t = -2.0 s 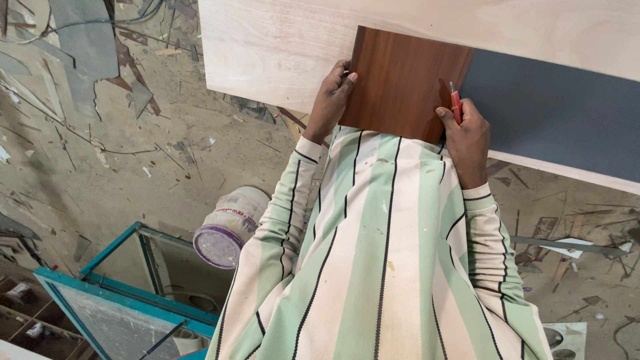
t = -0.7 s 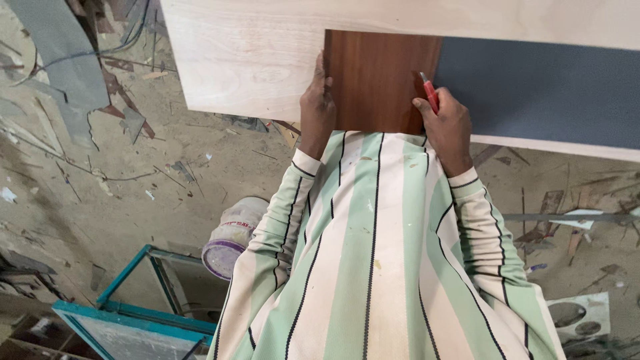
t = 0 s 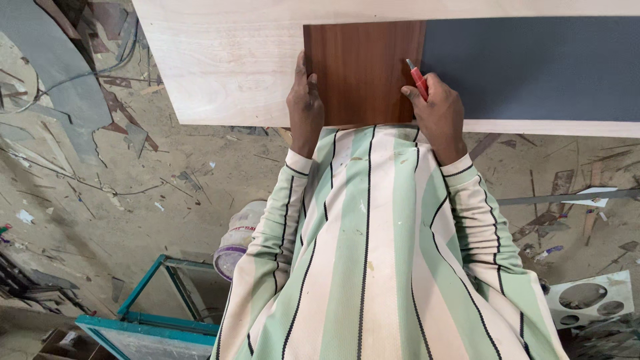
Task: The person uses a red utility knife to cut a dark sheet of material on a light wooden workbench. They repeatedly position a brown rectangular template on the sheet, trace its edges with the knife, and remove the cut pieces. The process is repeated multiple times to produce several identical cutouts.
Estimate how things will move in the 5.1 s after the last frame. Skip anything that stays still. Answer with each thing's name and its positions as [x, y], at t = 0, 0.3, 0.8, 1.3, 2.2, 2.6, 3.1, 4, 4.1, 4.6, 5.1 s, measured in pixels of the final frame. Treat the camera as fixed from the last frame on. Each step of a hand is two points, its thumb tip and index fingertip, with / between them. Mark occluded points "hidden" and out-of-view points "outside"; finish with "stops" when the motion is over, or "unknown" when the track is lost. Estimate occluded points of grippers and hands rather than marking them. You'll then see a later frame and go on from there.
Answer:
brown wood-grain template: [364, 73] [369, 55] [368, 43] [366, 38] [365, 37] [364, 31] [363, 27] [356, 25] [353, 26] [355, 23] [360, 14]
red utility knife: [419, 81] [424, 62] [425, 69] [422, 74] [421, 72] [421, 69] [418, 64] [407, 60] [404, 61] [406, 57] [409, 53]
left hand: [311, 75]/[300, 49] [313, 52]/[302, 24] [314, 46]/[300, 18] [312, 30]/[299, 2] [310, 28]/[295, 1] [311, 23]/outside [307, 26]/outside [294, 39]/outside [291, 39]/[282, 10] [293, 73]/[294, 70] [302, 67]/[295, 72]
right hand: [400, 87]/[426, 98] [406, 72]/[435, 78] [411, 78]/[430, 60] [404, 102]/[429, 54] [402, 96]/[429, 52] [402, 90]/[428, 47] [399, 90]/[427, 44] [391, 87]/[418, 43] [388, 89]/[417, 44] [391, 85]/[418, 39] [395, 82]/[420, 35]

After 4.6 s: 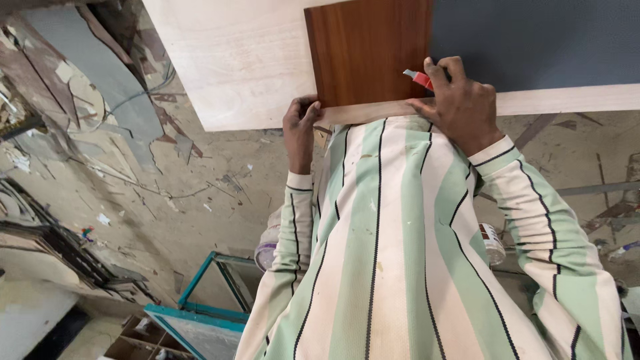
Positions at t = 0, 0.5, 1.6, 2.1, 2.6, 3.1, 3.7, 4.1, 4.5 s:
brown wood-grain template: [370, 52] [373, 45] [367, 45] [369, 44] [372, 36] [371, 40] [367, 33] [369, 34] [366, 41]
red utility knife: [421, 79] [424, 75] [418, 74] [418, 74] [420, 68] [420, 69] [417, 62] [418, 65] [417, 69]
left hand: [316, 102]/[317, 98] [323, 97]/[317, 101] [317, 34]/[292, 13] [324, 34]/[297, 7] [384, 92]/[383, 12] [331, 102]/[307, 73] [322, 62]/[305, 61] [308, 29]/[299, 23] [308, 20]/[304, 27]
right hand: [408, 106]/[432, 62] [412, 103]/[433, 58] [403, 103]/[427, 57] [405, 101]/[431, 55] [413, 94]/[437, 50] [409, 96]/[431, 51] [407, 89]/[425, 42] [406, 93]/[429, 45] [406, 96]/[429, 51]

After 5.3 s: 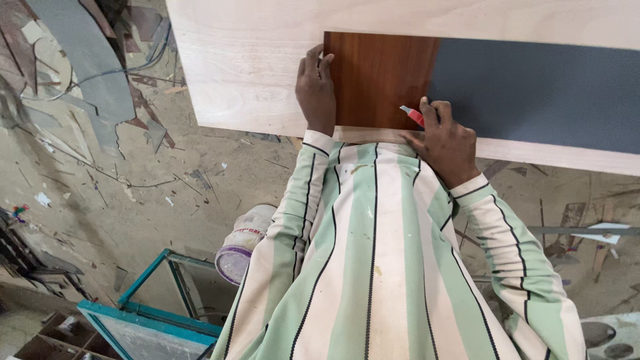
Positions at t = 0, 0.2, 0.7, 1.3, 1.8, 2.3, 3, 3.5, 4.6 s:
brown wood-grain template: [378, 81] [376, 83] [374, 84] [372, 82] [374, 80] [368, 87] [349, 80] [353, 95] [354, 87]
red utility knife: [415, 116] [413, 119] [410, 117] [408, 116] [409, 115] [405, 119] [413, 106] [421, 94] [410, 81]
left hand: [329, 54]/[321, 44] [329, 56]/[324, 48] [328, 53]/[318, 49] [353, 81]/[368, 55] [364, 107]/[405, 53] [377, 103]/[413, 54] [375, 88]/[398, 27] [369, 98]/[404, 53] [366, 99]/[400, 53]
right hand: [400, 135]/[425, 100] [401, 138]/[425, 104] [399, 136]/[424, 104] [397, 136]/[424, 104] [397, 135]/[424, 103] [392, 135]/[420, 107] [399, 114]/[416, 94] [416, 92]/[417, 94] [405, 71]/[415, 72]

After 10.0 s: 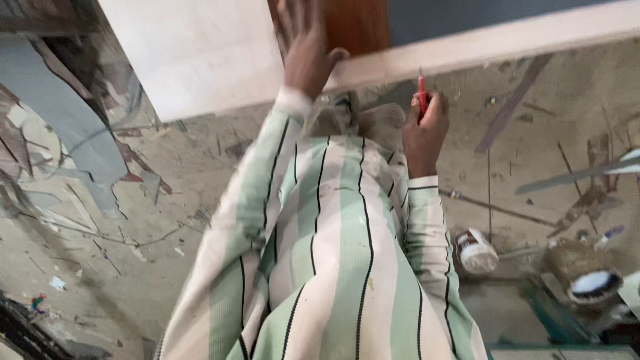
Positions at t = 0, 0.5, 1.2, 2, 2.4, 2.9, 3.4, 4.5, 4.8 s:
brown wood-grain template: [340, 22] outside outside [319, 5] outside outside outside stops
red utility knife: [422, 98] outside outside outside outside outside outside outside outside
long dark grey sheet: [470, 15] [470, 15] outside outside outside outside outside stops
left hand: [349, 34]/outside [304, 8]/[258, 6] outside [286, 10]/outside outside outside outside outside outside
right hand: [413, 86]/[422, 86] outside outside outside outside outside outside outside outside

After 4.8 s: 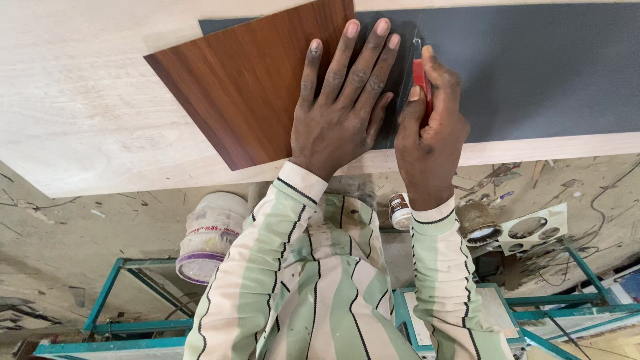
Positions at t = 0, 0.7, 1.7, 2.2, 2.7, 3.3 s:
brown wood-grain template: [265, 82] [257, 81] [253, 103] [248, 116] [244, 104] [250, 101]
red utility knife: [420, 76] [413, 88] [391, 144] [380, 171] [403, 148] [415, 86]
left hand: [385, 89]/[390, 44] [384, 89]/[391, 42] [375, 91]/[372, 67] [365, 89]/[355, 87] [371, 83]/[369, 63] [380, 84]/[380, 51]
right hand: [419, 87]/[427, 59] [414, 101]/[419, 75] [390, 157]/[396, 131] [378, 181]/[386, 159] [402, 157]/[411, 133] [415, 93]/[418, 81]

